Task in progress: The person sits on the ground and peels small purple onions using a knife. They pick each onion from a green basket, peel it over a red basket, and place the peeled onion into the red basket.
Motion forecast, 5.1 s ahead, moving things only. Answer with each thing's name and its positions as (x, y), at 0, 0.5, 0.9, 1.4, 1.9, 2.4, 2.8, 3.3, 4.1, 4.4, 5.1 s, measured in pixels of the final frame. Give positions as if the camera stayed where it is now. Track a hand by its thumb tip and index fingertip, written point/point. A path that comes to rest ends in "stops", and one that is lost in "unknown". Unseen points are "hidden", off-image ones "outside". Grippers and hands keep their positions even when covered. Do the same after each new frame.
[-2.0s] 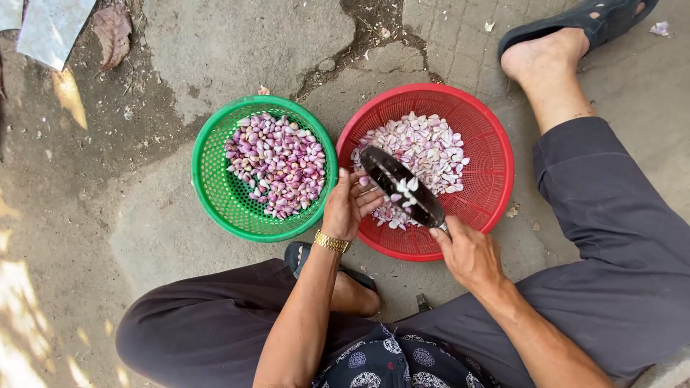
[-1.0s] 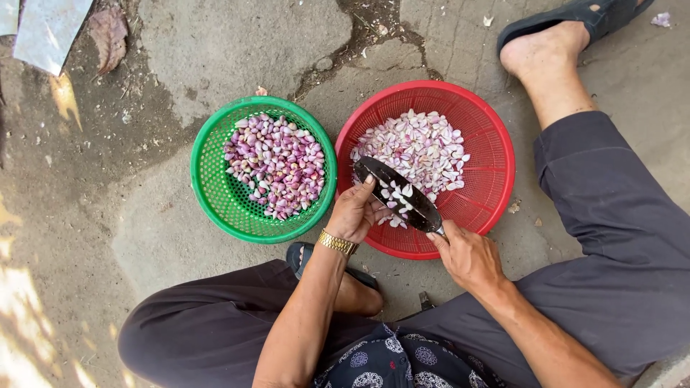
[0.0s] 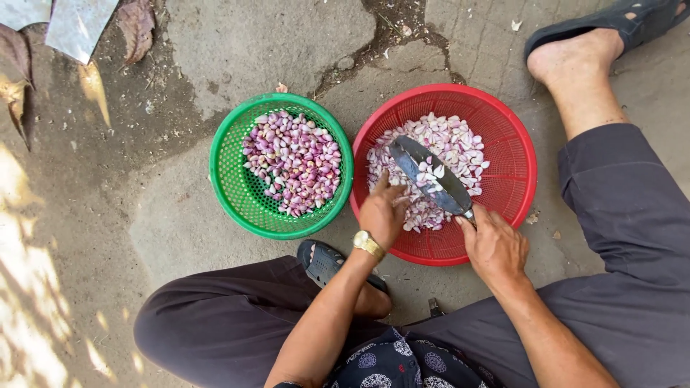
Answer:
dark-bladed slicing knife: (432, 178) (435, 172) (427, 169) (426, 175) (434, 178) (413, 199) (413, 199) (415, 197) (439, 175) (436, 177) (429, 181)
left hand: (401, 199)/(402, 188) (339, 159)/(333, 156) (333, 162)/(333, 153) (335, 157)/(331, 154) (384, 185)/(389, 175) (373, 173)/(391, 174) (391, 183)/(401, 185) (394, 185)/(401, 185) (339, 159)/(337, 150) (335, 164)/(328, 157) (375, 172)/(385, 177)
right hand: (634, 11)/outside (654, 11)/outside (641, 24)/(581, 12) (648, 5)/outside (639, 17)/(586, 11) (628, 15)/(575, 3) (633, 10)/(576, 1) (628, 13)/(575, 5) (637, 15)/(580, 2) (639, 16)/(583, 5) (629, 12)/outside

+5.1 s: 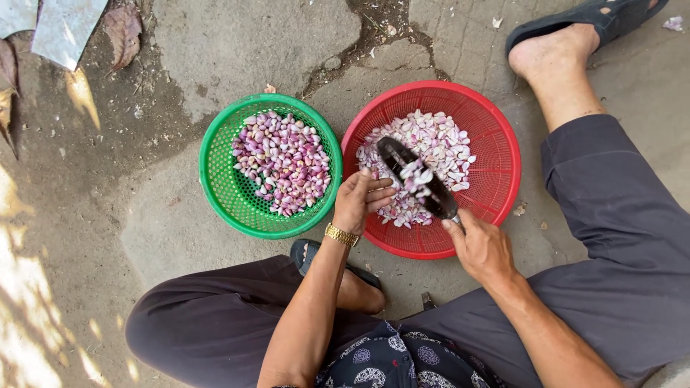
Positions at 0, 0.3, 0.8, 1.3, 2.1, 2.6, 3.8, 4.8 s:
dark-bladed slicing knife: (419, 179) (408, 183) (409, 192) (417, 182) (427, 169) (424, 171) (405, 196) hidden
left hand: (364, 172)/(375, 176) (380, 177)/(396, 183) (383, 180)/(389, 182) (396, 186)/(406, 189) (397, 193)/(396, 188) (323, 164)/(325, 163) (381, 185)/(389, 183) (313, 162)/(315, 158)
right hand: (605, 7)/outside (603, 9)/outside (599, 12)/(558, 1) (602, 14)/(558, 3) (609, 12)/(555, 1) (601, 17)/(558, 7) (603, 21)/(563, 13) unknown

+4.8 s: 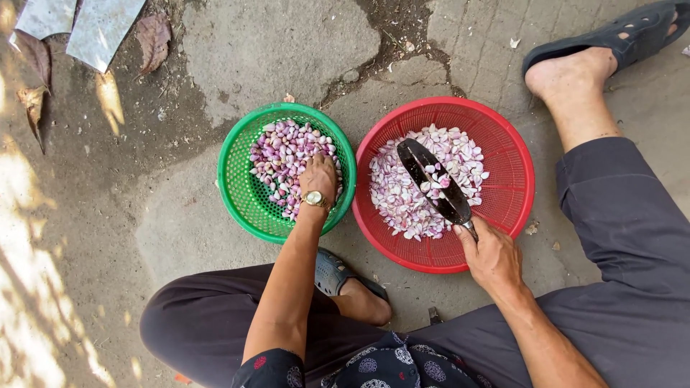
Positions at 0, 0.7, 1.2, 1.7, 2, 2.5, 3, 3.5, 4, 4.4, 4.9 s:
dark-bladed slicing knife: hidden (424, 188) (416, 203) (419, 197) (431, 184) hidden hidden hidden (414, 203) (420, 198) (433, 184)
left hand: (327, 168)/(329, 164) (367, 171)/(382, 175) (389, 182)/(402, 187) (396, 190)/(408, 195) (412, 201)/(413, 198) (333, 175)/(332, 170) (337, 184)/(333, 176) (330, 166)/(329, 166) (381, 182)/(394, 185) (398, 192)/(406, 190) (418, 206)/(420, 199)

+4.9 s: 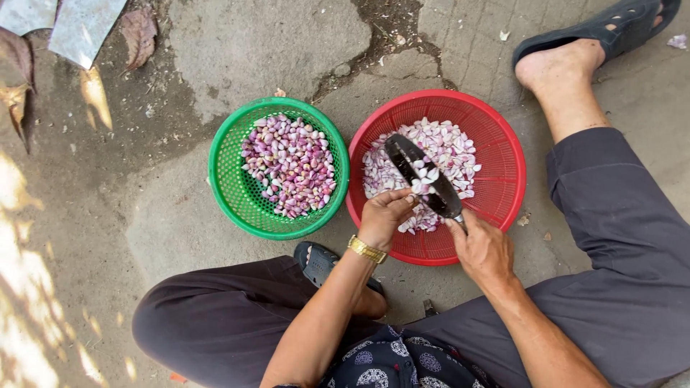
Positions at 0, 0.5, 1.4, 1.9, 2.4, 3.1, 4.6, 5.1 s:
dark-bladed slicing knife: (425, 178) (434, 177) (431, 175) (425, 185) (410, 199) (422, 182) (415, 195) (433, 177)
left hand: (409, 201)/(411, 193) (397, 196)/(396, 187) (324, 167)/(324, 159) (375, 182)/(373, 176) (380, 177)/(396, 185) (404, 192)/(410, 187) (389, 179)/(403, 187) (369, 173)/(373, 166)

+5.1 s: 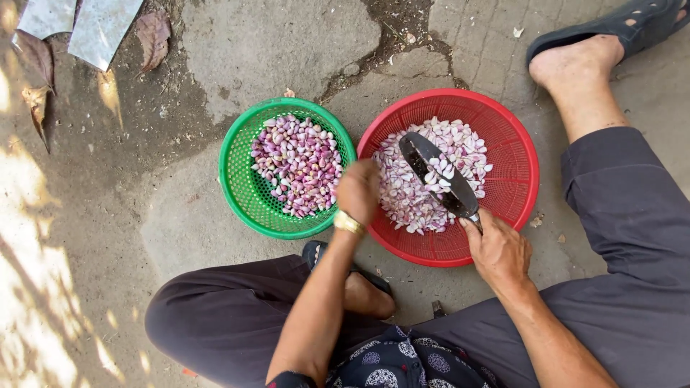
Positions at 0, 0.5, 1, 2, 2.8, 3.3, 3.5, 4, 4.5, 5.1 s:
dark-bladed slicing knife: (440, 177) (437, 176) (429, 182) (417, 200) (420, 196) (422, 195) (423, 193) (427, 197) (446, 183) (419, 188)
left hand: (375, 172)/(379, 165) (330, 173)/(327, 167) (383, 174)/(385, 171) (389, 174)/(404, 179) (399, 181)/(406, 178) (399, 182)/(406, 184) (401, 182)/(409, 178) (407, 184)/(415, 178) (340, 172)/(336, 165) (364, 162)/(369, 161)
right hand: (623, 20)/(579, 6) (636, 20)/(586, 19) (628, 22)/(584, 18) (630, 22)/(583, 15) (625, 24)/(583, 20) (635, 19)/(585, 14) (637, 18)/(588, 14) (638, 19)/(584, 6) (630, 22)/(580, 8) (626, 22)/(576, 11)

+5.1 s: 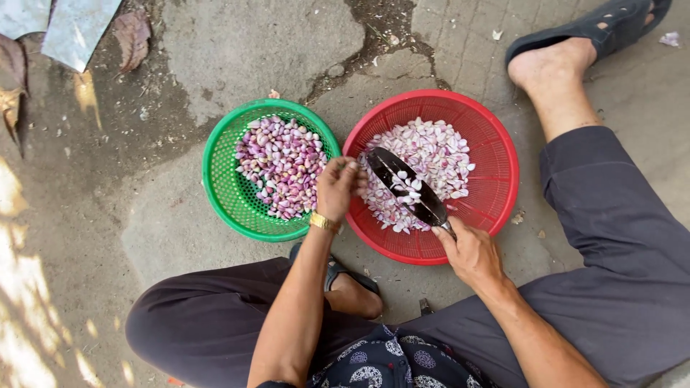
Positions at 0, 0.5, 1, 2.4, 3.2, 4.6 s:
dark-bladed slicing knife: (409, 189) (417, 179) (405, 202) (431, 178) (408, 189) (415, 193)
left hand: (352, 164)/(358, 163) (392, 185)/(404, 189) (383, 178)/(394, 181) (359, 169)/(361, 166) (360, 167)/(363, 166) (383, 177)/(397, 185)
right hand: (604, 24)/(556, 14) (606, 23)/(561, 14) (613, 24)/(564, 10) (599, 17)/outside (595, 25)/(556, 14) (613, 24)/(567, 15)

